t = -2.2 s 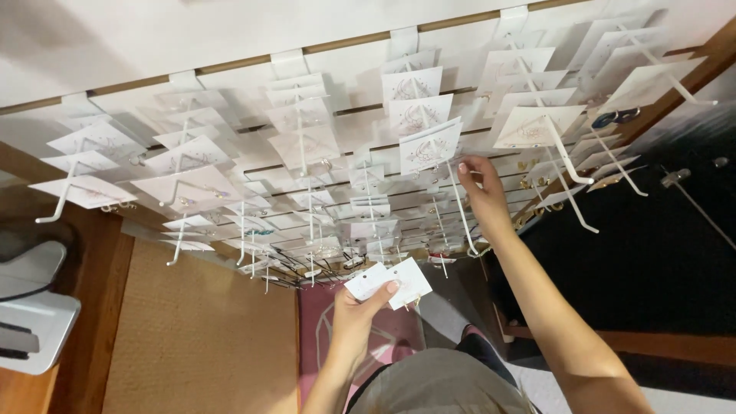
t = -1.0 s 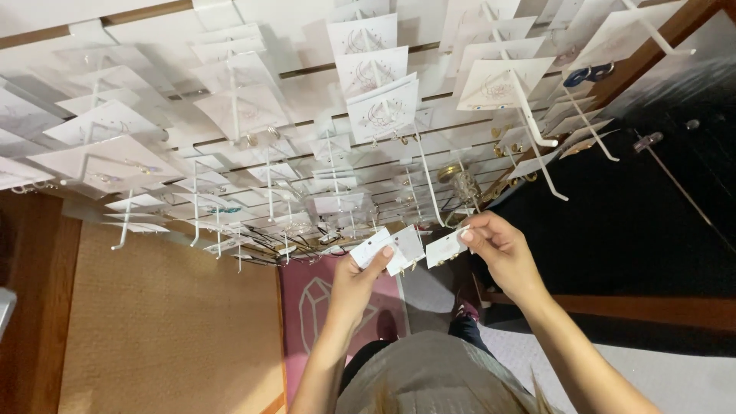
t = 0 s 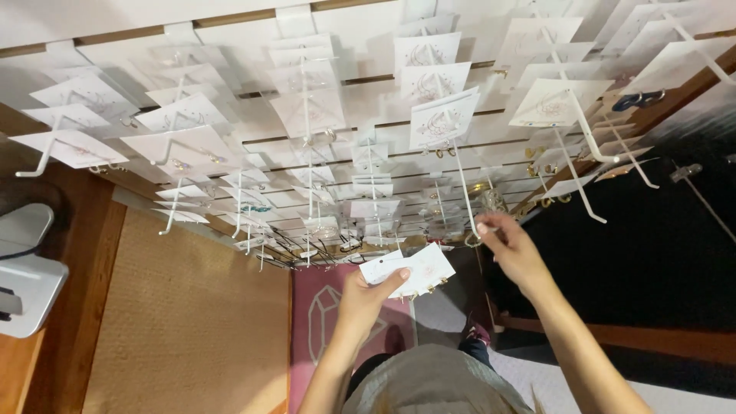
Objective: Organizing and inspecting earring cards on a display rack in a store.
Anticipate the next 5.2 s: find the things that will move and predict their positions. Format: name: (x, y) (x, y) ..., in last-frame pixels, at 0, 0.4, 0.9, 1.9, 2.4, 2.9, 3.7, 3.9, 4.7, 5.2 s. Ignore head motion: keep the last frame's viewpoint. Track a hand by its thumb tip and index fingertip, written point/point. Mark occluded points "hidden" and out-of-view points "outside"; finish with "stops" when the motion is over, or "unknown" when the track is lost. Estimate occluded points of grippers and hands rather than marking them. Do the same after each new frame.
small white earring card: (381, 267) (377, 268) (373, 273) (384, 281) (369, 284) (381, 272) (374, 262) (381, 259) (413, 266) (376, 254)
white card with small gold earrings: (429, 267) (425, 262) (422, 262) (433, 274) (416, 275) (427, 265) (422, 249) (429, 248) (465, 275) (484, 251)
white card with chunky gold hoops: hidden (451, 139) (461, 171) (527, 248) (488, 255) (487, 255) (456, 154) (458, 146) (452, 147) (452, 147)
left hand: (413, 273)/(405, 263) (403, 272)/(403, 262) (401, 275)/(401, 267) (419, 284)/(408, 269) (405, 285)/(394, 271) (417, 276)/(406, 263) (410, 260)/(398, 250) (416, 259)/(406, 248) (440, 274)/(439, 266) (411, 261)/(401, 247)
right hand: (480, 227)/(478, 221) (459, 141)/(471, 142) (473, 164)/(475, 163) (533, 221)/(524, 226) (500, 232)/(497, 238) (499, 235)/(499, 242) (470, 142)/(471, 145) (472, 136)/(480, 129) (470, 269)/(468, 272) (489, 237)/(486, 247)

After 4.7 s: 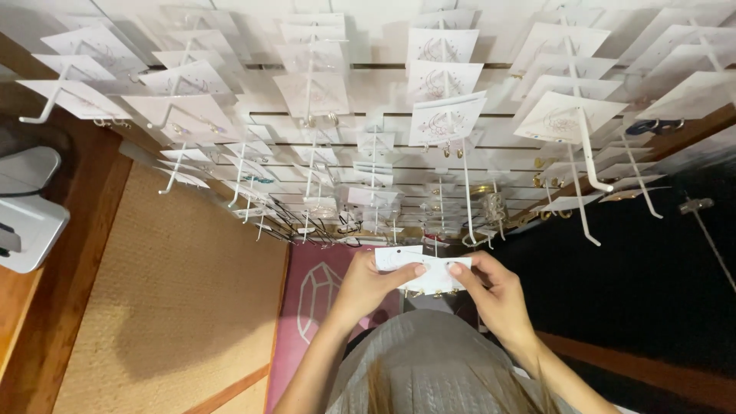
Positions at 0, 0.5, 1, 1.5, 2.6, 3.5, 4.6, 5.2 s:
small white earring card: (397, 258) (363, 233) (352, 240) (349, 247) (447, 242) (411, 255) (415, 250) (492, 241)
white card with thin gold hoops: hidden (396, 253) (389, 256) (385, 257) (463, 262) (466, 259) (459, 175) (459, 175)
white card with small gold earrings: (447, 274) (470, 251) (469, 252) (457, 168) hidden hidden hidden (465, 152)
left hand: (422, 270)/(423, 262) (397, 253)/(389, 238) (389, 256)/(381, 242) (385, 257)/(378, 245) (452, 256)/(448, 252) (417, 258)/(416, 255) (424, 264)/(427, 260) (468, 245)/(445, 263)
right hand: (455, 269)/(452, 271) (478, 240)/(473, 250) (484, 238)/(477, 249) (474, 162)/(473, 163) (479, 253)/(476, 253) (474, 238)/(474, 244) (500, 205)/(497, 201) (487, 237)/(487, 256)

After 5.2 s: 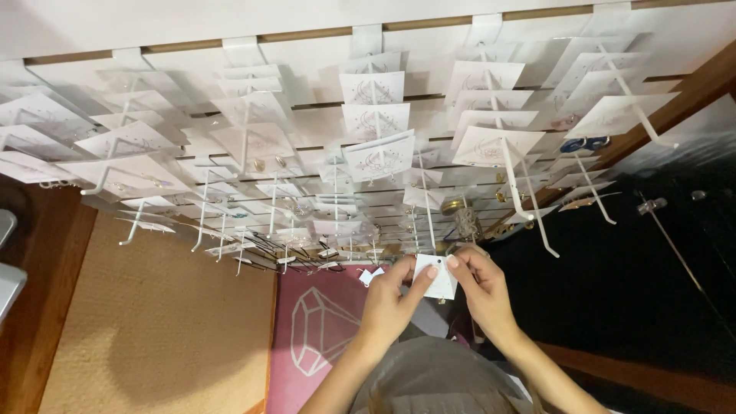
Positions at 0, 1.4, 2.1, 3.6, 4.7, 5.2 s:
small white earring card: (435, 276) (397, 222) (397, 222) hidden hidden hidden
lotus card with blue studs: (497, 147) (497, 147) (497, 147) (504, 201) (508, 226) (506, 230)
small jewelry with white price tags: (370, 277) (365, 277) (338, 289) (405, 296) hidden hidden
left hand: (432, 270)/(413, 289) (354, 282)/(356, 276) (314, 287)/(322, 285) (420, 245)/(429, 238) (505, 220)/(492, 230) (505, 224)/(501, 227)
right hand: (451, 259)/(454, 278) (435, 265)/(432, 271) (480, 211)/(479, 219) (535, 195)/(523, 207) (539, 219)/(533, 232) (533, 222)/(532, 238)

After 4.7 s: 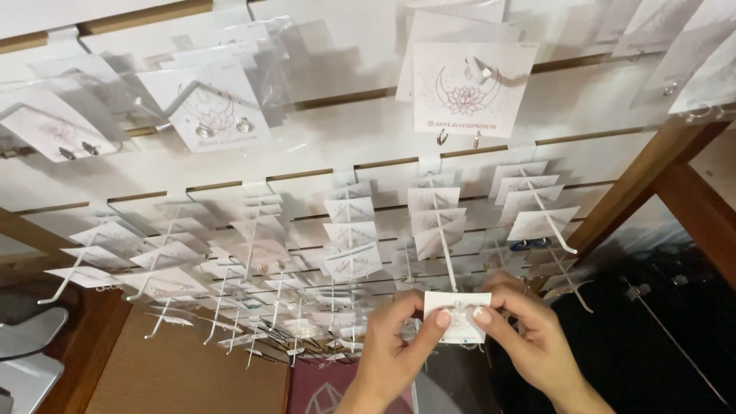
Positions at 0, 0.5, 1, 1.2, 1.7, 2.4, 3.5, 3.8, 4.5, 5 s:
lotus card with blue studs: (457, 317) (454, 322) (454, 339) (456, 356) (382, 326) (404, 316) (392, 332) (391, 341) (373, 350) (370, 345)
lotus card with small hoops: (439, 239) (439, 239) (439, 239) (439, 239) (437, 236) (457, 295) (426, 332) (421, 338) (407, 346) (401, 337)
lotus card with triangular gold earrings: (437, 220) (437, 220) (437, 220) (437, 220) (437, 220) (437, 220) (437, 220) (437, 220) (439, 243) (455, 310)
small jewelry with white price tags: hidden hidden hidden hidden (375, 357) (387, 365) hidden hidden hidden (379, 390)
left hand: (446, 313)/(443, 322) (445, 317)/(448, 319) (443, 333)/(447, 339) (443, 343)/(453, 355) (371, 324)/(383, 315) (394, 319)/(395, 304) (395, 337)/(411, 316) (409, 343)/(415, 349) (392, 349)/(400, 358) (385, 343)/(396, 338)
right hand: (479, 311)/(480, 323) (474, 315)/(480, 328) (493, 273)/(489, 267) (466, 255)/(473, 236) (462, 238)/(460, 239) (482, 285)/(480, 297) (446, 321)/(455, 337) (449, 315)/(453, 317) (455, 248)/(456, 263) (479, 313)/(477, 326)

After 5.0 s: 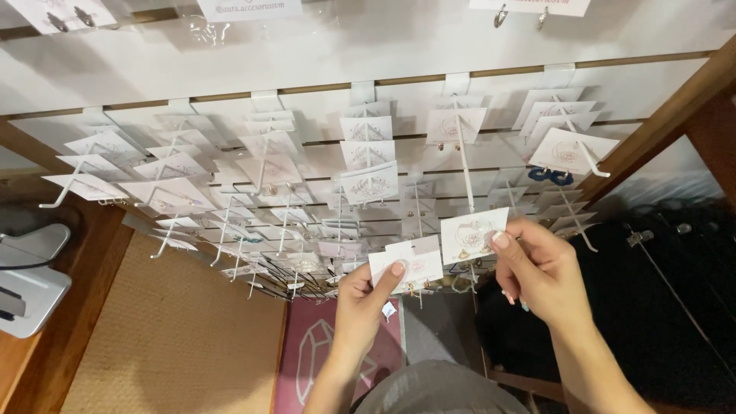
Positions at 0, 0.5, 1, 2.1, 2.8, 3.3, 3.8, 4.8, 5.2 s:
lotus card with triangular gold earrings: (474, 235) (469, 269) (416, 266) (409, 265) (413, 259) (415, 261) (397, 262) hidden hidden
lotus card with small gold drop earrings: (455, 125) (455, 125) (455, 125) (464, 166) (478, 236) (486, 248) (434, 267) (415, 269) (413, 265)
lotus card with yellow-gold earrings: (455, 103) (455, 103) (455, 103) (455, 103) (455, 103) (455, 103) (455, 103) (453, 114) (459, 145)
left hand: (398, 267)/(407, 264) (397, 270)/(405, 268) (404, 278)/(401, 291) (392, 276)/(395, 280) (397, 270)/(396, 281) (397, 271)/(392, 286) (404, 271)/(405, 271) (402, 280)/(406, 281) (399, 276)/(403, 278)
right hand: (497, 239)/(493, 253) (491, 263)/(487, 284) (436, 265)/(446, 287) (483, 174)/(477, 185) (504, 250)/(495, 252) (509, 256)/(501, 262) (460, 265)/(459, 281) (469, 124)/(465, 128) (479, 147)/(470, 160)

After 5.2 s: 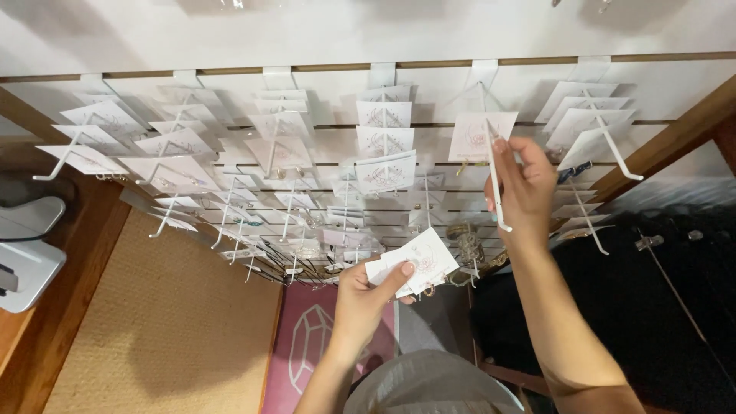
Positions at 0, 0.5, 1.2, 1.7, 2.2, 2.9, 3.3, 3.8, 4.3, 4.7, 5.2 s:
lotus card with small gold drop earrings: (424, 259) (429, 253) (429, 253) (430, 253) (430, 256) (426, 257) (426, 258) (422, 253) (490, 260) (488, 238) (475, 128)
lotus card with yellow-gold earrings: (481, 137) (492, 203) (505, 231) (522, 254) (513, 244) (496, 227) (480, 123) (477, 99) stops
left hand: (409, 269)/(412, 271) (414, 263)/(416, 267) (415, 263)/(415, 273) (415, 264)/(417, 270) (413, 265)/(409, 278) (412, 266)/(414, 267) (410, 268)/(413, 265) (408, 263)/(410, 263) (404, 256)/(411, 255) (400, 258)/(407, 256) (401, 260)/(407, 260)
right hand: (503, 140)/(490, 154) (509, 210)/(502, 220) (525, 239)/(516, 247) (544, 253)/(528, 258) (539, 244)/(539, 271) (518, 231)/(520, 253) (500, 128)/(490, 144) (463, 220)/(448, 237) (524, 253)/(519, 253) (518, 230)/(519, 246) (504, 124)/(499, 139)

